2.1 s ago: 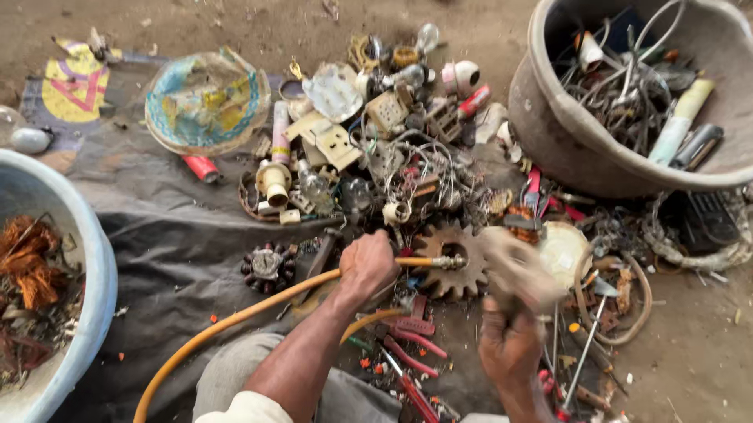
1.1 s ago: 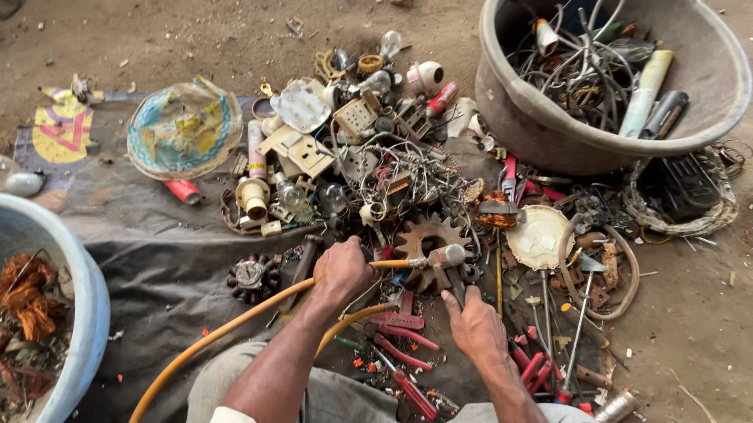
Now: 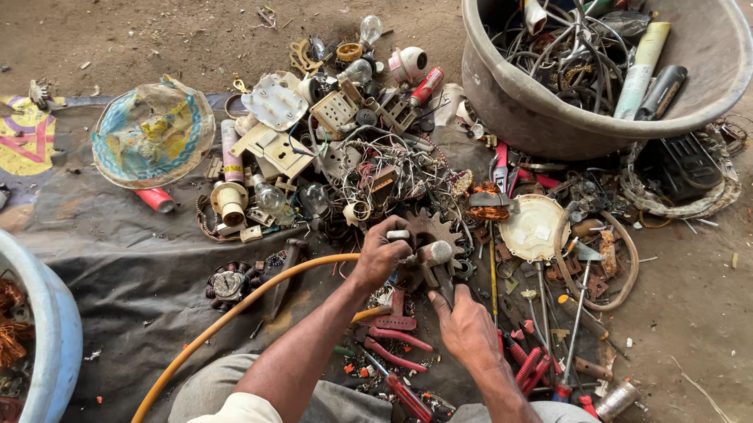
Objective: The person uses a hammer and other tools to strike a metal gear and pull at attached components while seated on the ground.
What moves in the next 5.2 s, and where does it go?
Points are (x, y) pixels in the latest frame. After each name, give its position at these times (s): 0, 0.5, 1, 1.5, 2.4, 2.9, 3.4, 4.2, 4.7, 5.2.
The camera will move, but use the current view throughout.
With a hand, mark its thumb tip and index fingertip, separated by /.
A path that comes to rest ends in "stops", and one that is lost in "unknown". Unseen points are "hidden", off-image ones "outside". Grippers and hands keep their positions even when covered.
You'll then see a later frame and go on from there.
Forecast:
hammer with dark handle: (445, 281) (457, 284) (466, 280) (453, 275) (492, 281) (472, 282) (468, 283) (448, 273) (475, 271) (468, 287)
orange rubber hose: (241, 304) (246, 305) (251, 301) (247, 302) (244, 315) (241, 308) (241, 307) (237, 310) (238, 314) (223, 324)
short steel chisel: (397, 237) (407, 242) (410, 243) (410, 247) (386, 230) (398, 234) (399, 235) (395, 246) (388, 218) (322, 231)
left hand: (407, 245)/(410, 241) (411, 254)/(413, 242) (415, 255)/(416, 243) (419, 261)/(419, 248) (398, 243)/(397, 230) (403, 250)/(414, 236) (403, 251)/(415, 239) (410, 258)/(417, 242) (400, 230)/(403, 219) (336, 248)/(334, 252)
right hand: (433, 292)/(452, 301) (446, 290)/(455, 305) (455, 287)/(459, 304) (445, 291)/(455, 294) (487, 292)/(478, 298) (472, 286)/(460, 297) (469, 289)/(457, 300) (441, 290)/(453, 295) (468, 288)/(465, 296) (446, 313)/(457, 294)

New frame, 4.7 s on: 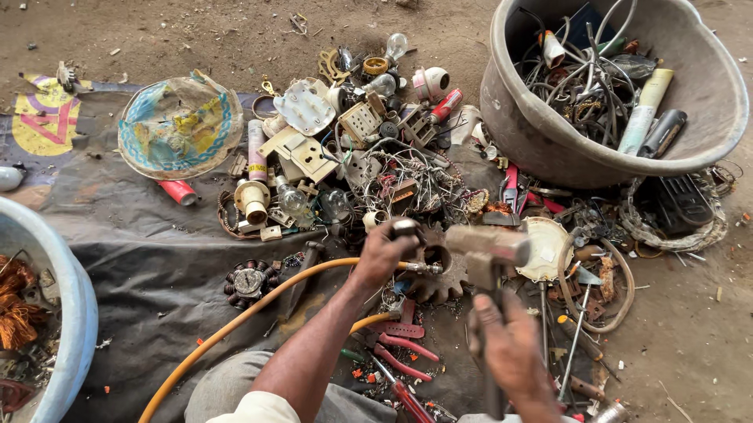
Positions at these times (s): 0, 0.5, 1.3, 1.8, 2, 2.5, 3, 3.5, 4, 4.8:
hammer with dark handle: (485, 286) (479, 301) (567, 340) (486, 284) (463, 316) (427, 340) (417, 347) (415, 358) (415, 349) (415, 349)
orange rubber hose: (249, 310) (230, 320) (227, 322) (233, 316) (296, 269) (356, 252) (292, 287) (259, 304) (281, 285) (269, 299)
short steel chisel: (402, 228) (334, 235) hidden hidden hidden (344, 245) (356, 237) (408, 287) (376, 282) (323, 275)
left hand: (414, 240)/(416, 230) (348, 253)/(344, 257) (354, 251)/(351, 256) (356, 249)/(353, 254) (351, 243)/(350, 247) (349, 259)/(337, 246) (370, 248)/(357, 240) (414, 265)/(409, 274) (371, 283)/(379, 270) (379, 274)/(372, 274)
right hand: (480, 301)/(475, 308) (460, 324)/(470, 306) (469, 316)/(468, 308) (476, 292)/(469, 306) (448, 335)/(449, 339) (411, 361)/(402, 344) (426, 322)/(438, 311) (422, 316)/(430, 296) (673, 296)/(657, 290) (462, 299)/(471, 283)

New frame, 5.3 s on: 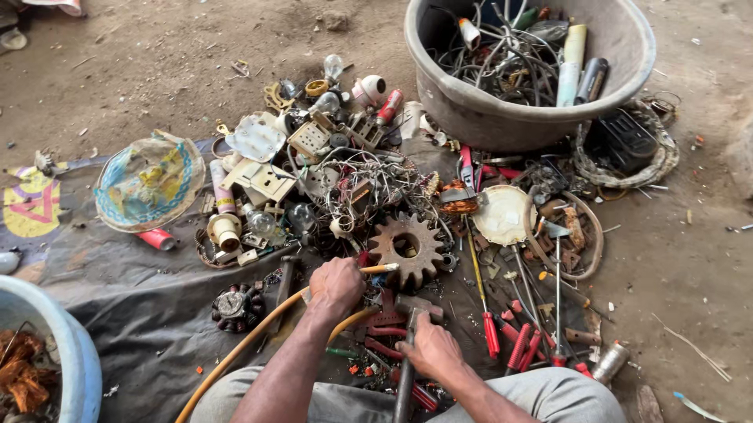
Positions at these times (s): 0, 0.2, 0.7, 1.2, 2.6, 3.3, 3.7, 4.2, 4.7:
orange rubber hose: (261, 325) (255, 326) (260, 318) (293, 291) (260, 310) (265, 310) (270, 306) stops
short steel chisel: (307, 295) (306, 295) (312, 288) (308, 282) (376, 234) (385, 242) (400, 244) stops
left hand: (354, 273)/(352, 279) (354, 273)/(350, 278) (361, 278)/(357, 282) (360, 260)/(359, 264) (390, 239)/(389, 223) (391, 252)/(384, 225) (396, 257)/(395, 236) (399, 256)/(404, 238) (399, 258)/(402, 238)
right hand: (401, 345)/(421, 326) (399, 346)/(420, 329) (600, 239)/(613, 230) outside (399, 267)/(401, 255) (402, 266)/(404, 260) stops

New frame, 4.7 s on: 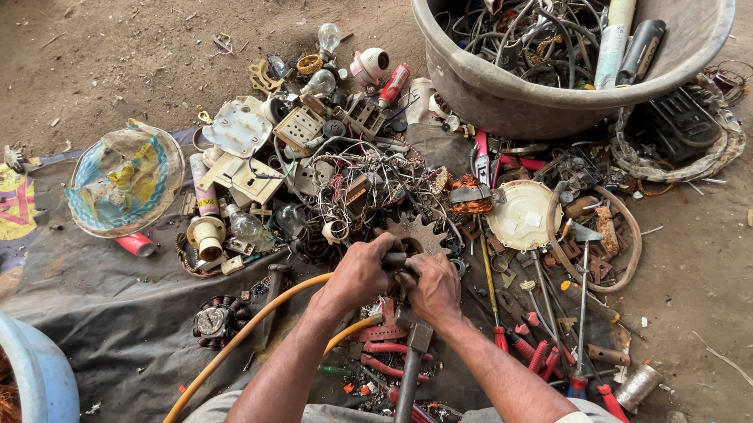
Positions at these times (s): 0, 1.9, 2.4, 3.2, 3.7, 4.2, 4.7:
orange rubber hose: (252, 324) (264, 313) (262, 313) (248, 323) (252, 321) stops
right hand: (400, 276)/(403, 269) (448, 361)/(443, 322) (407, 358)/(425, 339) (403, 358)/(429, 358) (409, 338)/(433, 335) (469, 202)/(450, 212) (486, 226)/(458, 233)

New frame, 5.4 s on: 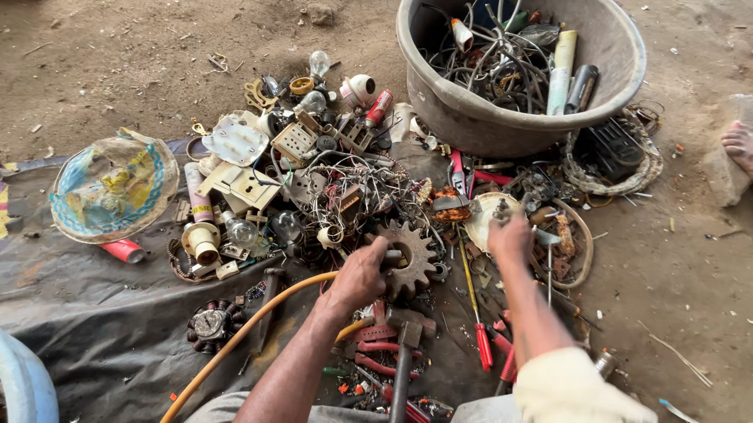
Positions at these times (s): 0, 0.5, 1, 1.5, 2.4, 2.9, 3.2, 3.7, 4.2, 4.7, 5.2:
hammer with dark handle: (406, 354) (406, 354) (408, 359) (406, 359) (405, 358) (405, 359) (406, 359) (405, 359) (406, 358) (408, 359) (446, 343)
orange rubber hose: (249, 324) (247, 326) (240, 339) (241, 335) (244, 333) (245, 333) (245, 334) (245, 334) (246, 334) (245, 333) (238, 342)
small metal hose fitting: (502, 213) (449, 207) hidden hidden hidden hidden hidden hidden hidden hidden hidden
left hand: (384, 265)/(383, 260) (389, 272)/(385, 258) (386, 270)/(387, 252) (390, 264)/(388, 247) (385, 272)/(390, 257) (395, 274)/(396, 261) (393, 273)/(396, 261) (392, 271)/(395, 261) (393, 274)/(397, 258) stops
right hand: (494, 223)/(501, 218) (438, 210)/(447, 200) (408, 355)/(416, 338) (398, 364)/(417, 337) (395, 365)/(415, 335) (396, 366)/(421, 329) (394, 364)/(417, 331) (395, 367)/(420, 333) (395, 366)/(413, 339) (398, 358)/(414, 342) (435, 361)/(437, 344)

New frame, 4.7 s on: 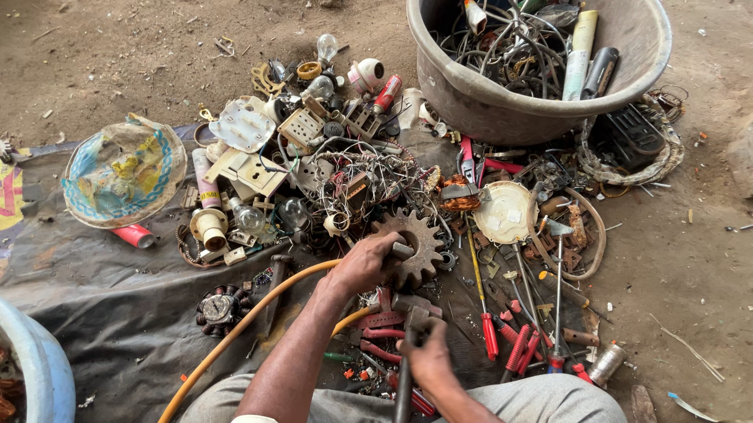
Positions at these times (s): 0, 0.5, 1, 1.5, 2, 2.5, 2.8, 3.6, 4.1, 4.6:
hammer with dark handle: (411, 344) (449, 328) (454, 280) (462, 273) (466, 277) (443, 287) (633, 341) (443, 280) (450, 272) (456, 294)
orange rubber hose: (251, 316) (243, 324) (239, 328) (240, 325) (236, 327) (238, 338) (235, 338) stops
short steel chisel: (400, 249) (404, 251) (403, 252) (405, 250) (403, 248) (397, 263) (404, 257) (398, 258) (401, 254) (381, 236)
left hand: (398, 264)/(403, 248) (398, 265)/(401, 249) (397, 265)/(398, 247) (396, 267)/(400, 251) (395, 268)/(397, 248) (391, 267)/(397, 251) (396, 267)/(397, 254) (392, 266)/(396, 246) (384, 267)/(395, 244) (389, 252)/(385, 237)
right hand: (401, 344)/(418, 329) (438, 347)/(440, 330) (452, 305)/(467, 269) (453, 303)/(473, 268) (459, 311)/(474, 277) (437, 302)/(456, 271) (567, 322)/(537, 300) (440, 297)/(462, 270) (442, 301)/(462, 284) (448, 306)/(447, 306)

